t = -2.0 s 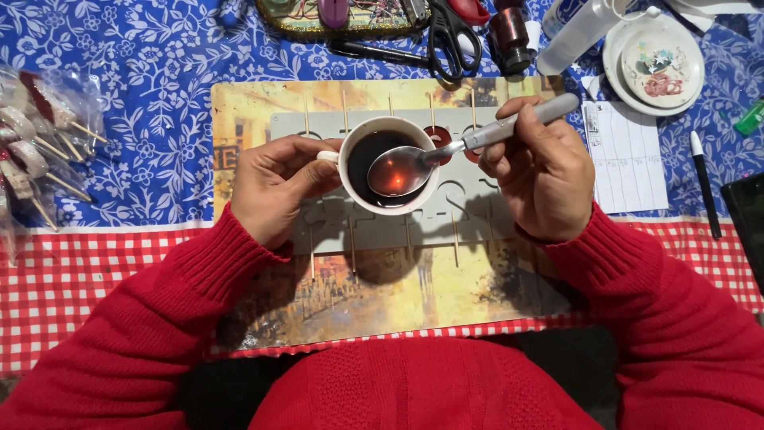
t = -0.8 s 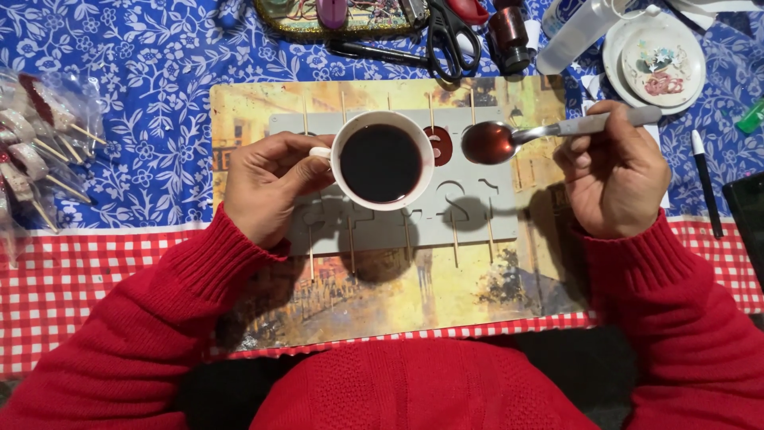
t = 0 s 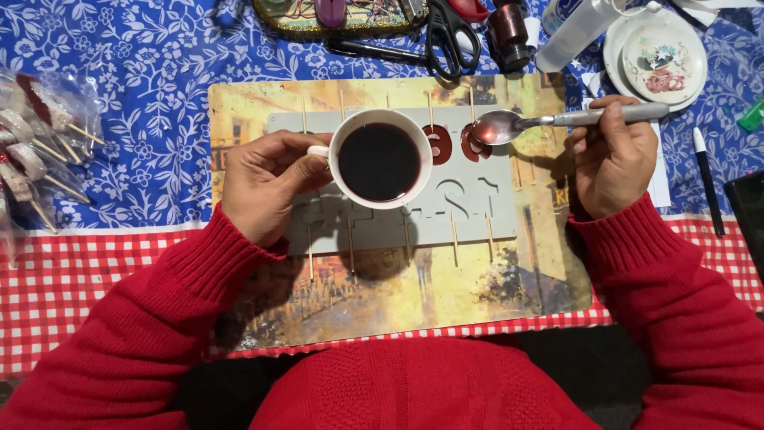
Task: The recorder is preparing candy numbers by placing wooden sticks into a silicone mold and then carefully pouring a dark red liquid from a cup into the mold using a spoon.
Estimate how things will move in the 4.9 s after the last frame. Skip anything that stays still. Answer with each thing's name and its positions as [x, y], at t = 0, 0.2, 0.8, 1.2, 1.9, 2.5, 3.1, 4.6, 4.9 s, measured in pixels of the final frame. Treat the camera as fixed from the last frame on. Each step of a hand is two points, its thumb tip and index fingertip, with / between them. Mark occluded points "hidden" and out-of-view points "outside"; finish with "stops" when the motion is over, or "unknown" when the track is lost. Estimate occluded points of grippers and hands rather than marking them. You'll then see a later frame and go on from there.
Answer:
metal spoon with gray handle: [566, 119] [568, 119] [585, 115] [561, 113] [488, 131] [506, 129] [546, 132] [572, 113] [582, 107]
right hand: [620, 103]/[602, 106] [619, 102]/[603, 108] [648, 97]/[622, 105] [635, 85]/[607, 106] [540, 103]/[518, 105] [579, 98]/[552, 109] [624, 106]/[591, 116] [632, 97]/[611, 104] [649, 91]/[624, 95]

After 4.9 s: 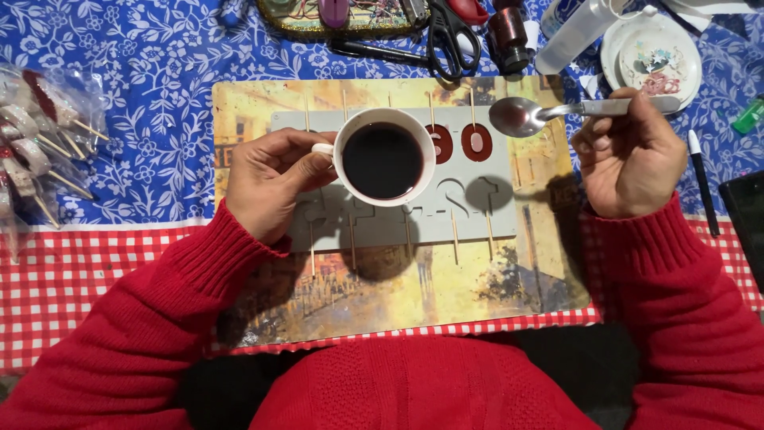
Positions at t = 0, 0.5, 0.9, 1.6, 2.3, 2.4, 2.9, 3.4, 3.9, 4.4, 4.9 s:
white cup with handle: [383, 156] [389, 159] [391, 158] [387, 155] [376, 140] [371, 133] [363, 121] [364, 122] stops
metal spoon with gray handle: [581, 109] [502, 124] [479, 135] [492, 127] [534, 108] [528, 106] [488, 115] [490, 111] [489, 108] [495, 117] [548, 81]
left hand: [326, 156]/[331, 146] [332, 157]/[338, 150] [332, 156]/[339, 147] [328, 153]/[335, 144] [315, 139]/[323, 130] [310, 133]/[318, 122] [301, 121]/[307, 112] [302, 122]/[310, 110] [302, 121]/[308, 111] [303, 123]/[311, 111] [307, 128]/[313, 114]
right hand: [648, 93]/[623, 97] [578, 90]/[547, 101] [544, 101]/[519, 107] [563, 93]/[535, 101] [606, 84]/[576, 93] [597, 81]/[570, 89] [537, 90]/[519, 96] [536, 87]/[520, 92] [527, 91]/[516, 91] [526, 108]/[520, 104] [632, 54]/[594, 72]

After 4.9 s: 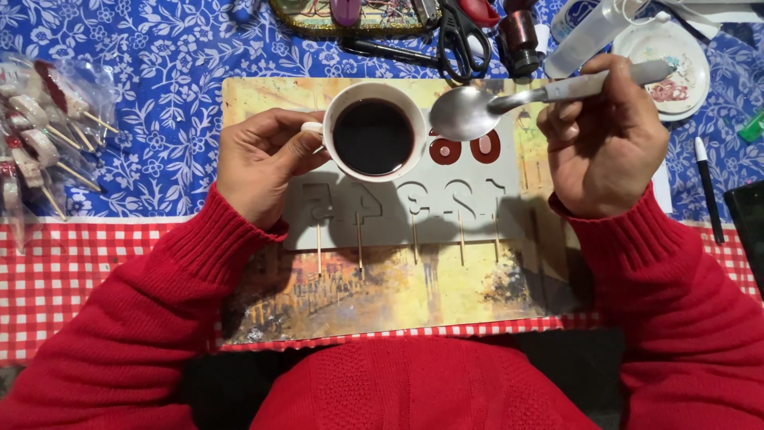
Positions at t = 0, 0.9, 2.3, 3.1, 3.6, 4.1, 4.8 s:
white cup with handle: [375, 131] [380, 138] [366, 120] [365, 121] [370, 127] [376, 132] [364, 118]
metal spoon with gray handle: [549, 92] [475, 117] [500, 119] [499, 132] [531, 107] [478, 119] [525, 102]
right hand: [630, 67]/[594, 83] [546, 87]/[519, 93] [541, 103]/[530, 102] [522, 139]/[521, 129] [617, 84]/[584, 97] [538, 104]/[520, 102] [596, 82]/[569, 88]

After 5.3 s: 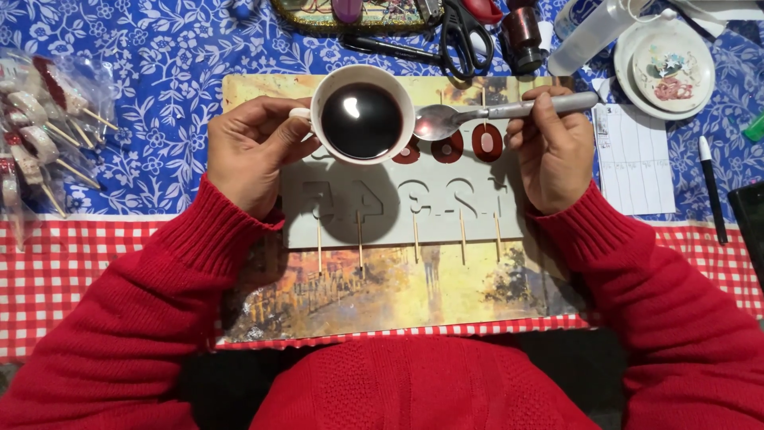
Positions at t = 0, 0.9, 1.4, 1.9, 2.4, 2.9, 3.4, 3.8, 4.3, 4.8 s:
white cup with handle: [362, 115] [362, 118] [351, 133] [267, 123] [236, 123] [237, 126] [236, 129] [236, 130] [234, 129] [226, 122]
metal spoon with gray handle: [501, 111] [547, 99] [530, 118] [534, 123] [531, 123] [530, 122] [526, 122] stops
left hand: [304, 119]/[310, 109] [306, 122]/[312, 111] [295, 132]/[303, 124] [217, 132]/[221, 125] [189, 133]/[192, 128] [193, 141]/[194, 136] [196, 154]/[203, 160] [193, 156]/[208, 170] [187, 150]/[212, 151] [179, 147]/[203, 155]
right hand: [550, 95]/[535, 97] [620, 82]/[592, 90] [599, 96]/[575, 100] [600, 103]/[577, 105] [598, 102]/[572, 104] [596, 102]/[572, 105] [594, 101]/[571, 104] [592, 101]/[569, 104] [587, 99]/[566, 102] [588, 95]/[568, 97]

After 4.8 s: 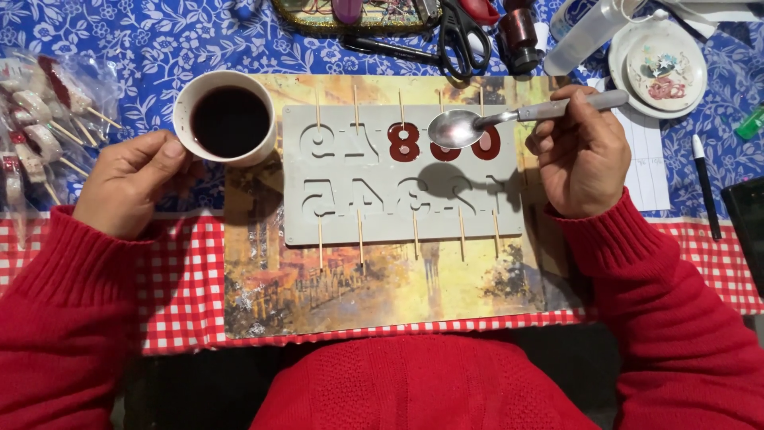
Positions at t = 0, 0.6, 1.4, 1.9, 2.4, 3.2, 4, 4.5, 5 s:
white cup with handle: [226, 118] [337, 123] [378, 146] [380, 155] [362, 145] [333, 125] [315, 102] stops
metal spoon with gray handle: [526, 113] [522, 96] [453, 131] [462, 124] [476, 117] [501, 96] [456, 117] [455, 121] [448, 138]
left hand: [178, 143]/[202, 151] [277, 141]/[291, 167] [324, 160]/[327, 184] [325, 168]/[320, 193] [306, 158]/[311, 182] [271, 139]/[282, 170] [247, 122]/[264, 152] stops
right hand: [588, 93]/[568, 95] [607, 66]/[578, 80] [510, 109]/[491, 103] [527, 98]/[503, 100] [542, 87]/[517, 91] [571, 69]/[545, 74] [503, 93]/[487, 97] [497, 104]/[485, 101] [471, 140]/[467, 126]

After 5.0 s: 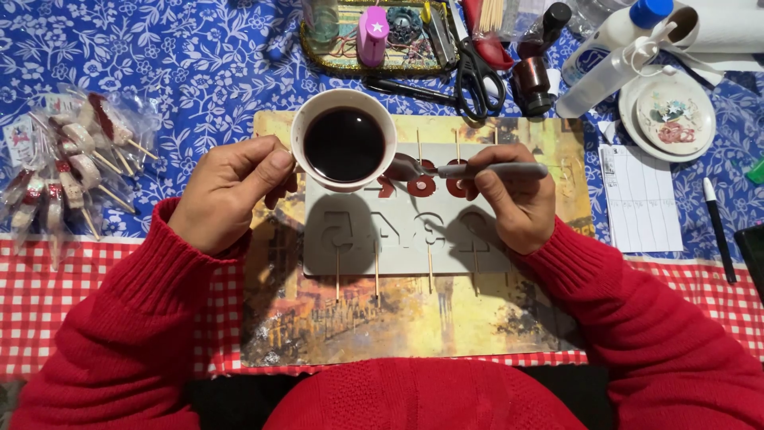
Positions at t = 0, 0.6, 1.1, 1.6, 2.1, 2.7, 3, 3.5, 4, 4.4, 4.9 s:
white cup with handle: [344, 140] [351, 142] [376, 164] [378, 167] [379, 167] [370, 157] [363, 151] [347, 131] stops
metal spoon with gray handle: [462, 170] [527, 132] [480, 156] [467, 156] [455, 163] [482, 143] [499, 131] [492, 128] [465, 144] [462, 147] [456, 157]
left hand: [285, 155]/[294, 182] [297, 156]/[307, 183] [326, 175]/[323, 204] [329, 178]/[327, 206] [332, 179]/[326, 205] [319, 171]/[320, 197] [312, 166]/[315, 192] [290, 150]/[297, 180] stops
right hand: [484, 173]/[480, 159] [602, 111]/[572, 119] [530, 153]/[521, 141] [524, 142]/[505, 137] [507, 148]/[491, 142] [544, 125]/[522, 125] [561, 114]/[539, 115] [549, 111]/[530, 112] [505, 129]/[494, 128] [495, 141]/[487, 132] [476, 165]/[472, 151]

